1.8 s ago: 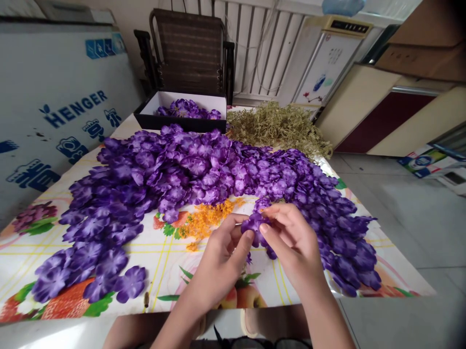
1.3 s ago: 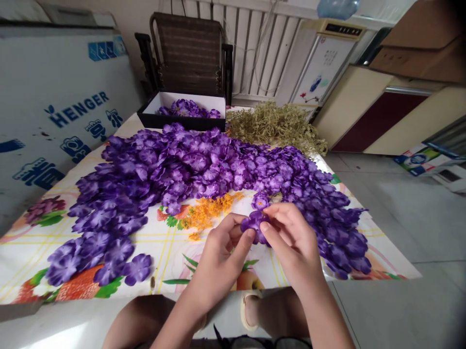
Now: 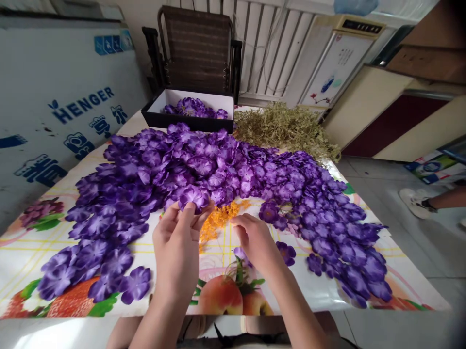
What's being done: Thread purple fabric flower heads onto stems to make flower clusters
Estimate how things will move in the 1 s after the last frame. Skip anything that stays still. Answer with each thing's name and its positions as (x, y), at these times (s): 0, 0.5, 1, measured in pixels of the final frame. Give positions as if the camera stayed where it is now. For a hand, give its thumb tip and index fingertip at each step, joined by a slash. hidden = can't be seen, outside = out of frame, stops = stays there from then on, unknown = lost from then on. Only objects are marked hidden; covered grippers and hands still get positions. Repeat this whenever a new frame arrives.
purple fabric flower head: (194, 199) (198, 203) (223, 238)
left hand: (197, 202)/(194, 204) (200, 205)/(199, 206) (226, 238)/(226, 236)
right hand: (240, 226)/(229, 227) (246, 239)/(234, 231) (275, 238)/(271, 240)

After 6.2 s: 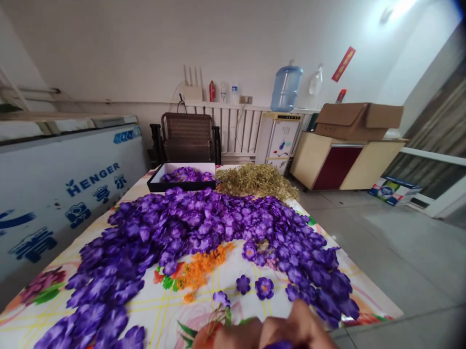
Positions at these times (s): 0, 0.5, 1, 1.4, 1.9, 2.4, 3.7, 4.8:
branched stem with purple flowers: (221, 304) (221, 304) (221, 304) (232, 292) (225, 285) (223, 281) (208, 322) (219, 316)
purple fabric flower head: hidden (339, 242) (289, 236) (277, 242) (259, 291) (245, 283) (234, 295) (239, 291)

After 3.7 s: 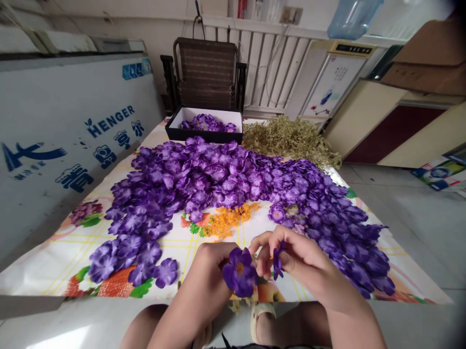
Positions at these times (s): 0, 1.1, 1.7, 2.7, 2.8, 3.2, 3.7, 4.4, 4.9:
branched stem with purple flowers: (240, 274) (272, 287) (281, 285) (283, 287) (284, 292) (248, 254) (254, 280) (255, 301) (252, 283)
purple fabric flower head: (278, 260) (306, 267) (316, 265) (295, 241) (295, 246) (268, 239) hidden hidden hidden
left hand: (244, 268)/(243, 283) (277, 264)/(293, 259) (295, 262)/(304, 268) (281, 259)/(288, 264) (282, 261)/(288, 270) (264, 246)/(261, 266) (291, 289)/(277, 274) (271, 259)/(274, 269) (266, 232)/(269, 247)
right hand: (274, 250)/(273, 259) (290, 258)/(297, 261) (298, 258)/(304, 258) (294, 247)/(293, 248) (294, 252)/(296, 256) (294, 239)/(276, 237) (287, 247)/(282, 254) (287, 224)/(280, 222) (284, 207)/(289, 210)

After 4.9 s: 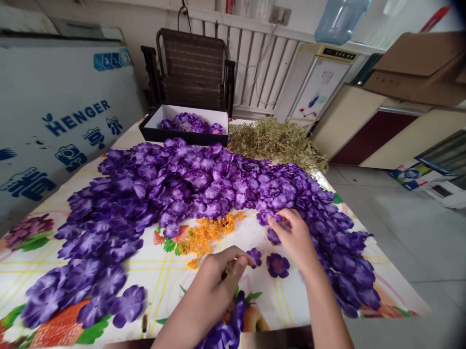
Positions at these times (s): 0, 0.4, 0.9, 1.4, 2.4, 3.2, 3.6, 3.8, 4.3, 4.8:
branched stem with purple flowers: (229, 325) (237, 329) outside outside (265, 309) (265, 336) (267, 338) (264, 330) (275, 335) outside
purple fabric flower head: (277, 225) (263, 259) (274, 278) (267, 287) (276, 258) (270, 276) (270, 289) (266, 287) (277, 292) (280, 307)
left hand: (248, 256)/(252, 271) (267, 265)/(262, 263) (265, 275)/(261, 268) (273, 288)/(267, 294) (249, 262)/(257, 282) (246, 297)/(253, 308) (244, 294)/(258, 310) (237, 292)/(253, 303) (256, 295)/(262, 307) (266, 310)/(264, 332)
right hand: (271, 220)/(276, 223) (266, 258)/(271, 255) (272, 277)/(273, 274) (266, 309)/(262, 280) (264, 260)/(265, 261) (254, 296)/(275, 304) (261, 295)/(286, 304) (256, 289)/(277, 297) (269, 307)/(284, 304) (269, 330)/(292, 318)

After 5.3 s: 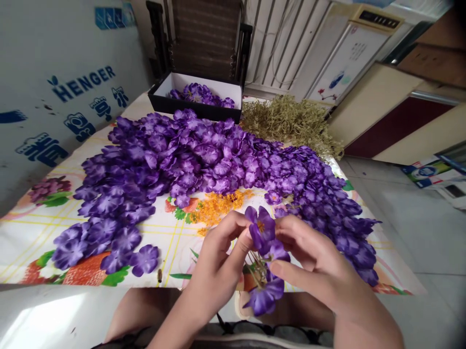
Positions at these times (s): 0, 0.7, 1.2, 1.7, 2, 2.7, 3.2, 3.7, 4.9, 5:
branched stem with purple flowers: (264, 262) (261, 251) (237, 251) (239, 251) (262, 280) (259, 327) (258, 325) (251, 302) (254, 313) (255, 310)
purple fabric flower head: hidden hidden hidden hidden hidden (284, 239) (283, 237) (283, 264) (285, 246) (294, 249)
left hand: (254, 229)/(257, 243) (240, 241)/(249, 254) (239, 235)/(239, 224) (231, 242)/(246, 220) (234, 262)/(268, 273) (256, 298)/(274, 285) (273, 274)/(274, 298) (277, 252)/(276, 261) (257, 247)/(259, 259) (249, 242)/(253, 258)
right hand: (268, 262)/(262, 239) (284, 267)/(285, 278) (263, 273)/(250, 229) (259, 239)/(256, 255) (265, 239)/(263, 243) (287, 227)/(282, 227) (285, 236)/(281, 236) (277, 271)/(296, 267) (274, 253)/(288, 257) (281, 252)/(292, 257)

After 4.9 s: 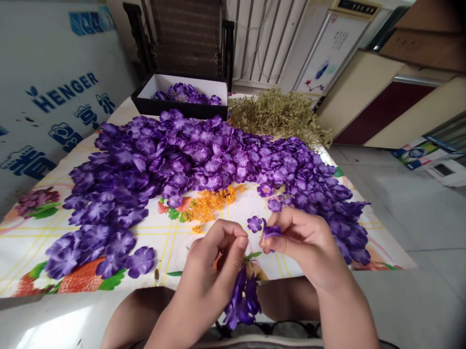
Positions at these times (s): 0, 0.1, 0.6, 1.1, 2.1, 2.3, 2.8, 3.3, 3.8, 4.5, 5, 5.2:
branched stem with purple flowers: (242, 298) (242, 295) (254, 280) (249, 261) (243, 271) (249, 294) (255, 279) (264, 269) (235, 271) (235, 282) (235, 269) (236, 268)
purple fabric flower head: (271, 233) (278, 234) (264, 240) (256, 236) (239, 258) hidden hidden hidden hidden hidden hidden hidden
purple fabric flower head: (265, 190) (265, 190) (265, 190) (265, 190) (265, 190) (265, 190) (265, 190) (263, 190) (265, 193) (249, 235) (243, 218) (246, 220)
left hand: (244, 236)/(247, 248) (236, 232)/(242, 247) (250, 245)/(251, 261) (250, 243)/(245, 256) (239, 253)/(244, 270) (246, 260)/(251, 295) (253, 240)/(260, 235) (258, 237)/(261, 249) (247, 218)/(245, 233) (246, 239)/(248, 243) (238, 235)/(241, 236) (239, 229)/(242, 234)
right hand: (260, 240)/(274, 243) (265, 238)/(278, 242) (258, 241)/(267, 248) (251, 232)/(266, 246) (252, 261)/(247, 247) (262, 247)/(257, 250) (256, 242)/(255, 243) (268, 187)/(269, 183) (267, 186)/(266, 188) (246, 223)/(249, 227) (234, 233)/(236, 219) (240, 225)/(240, 222)

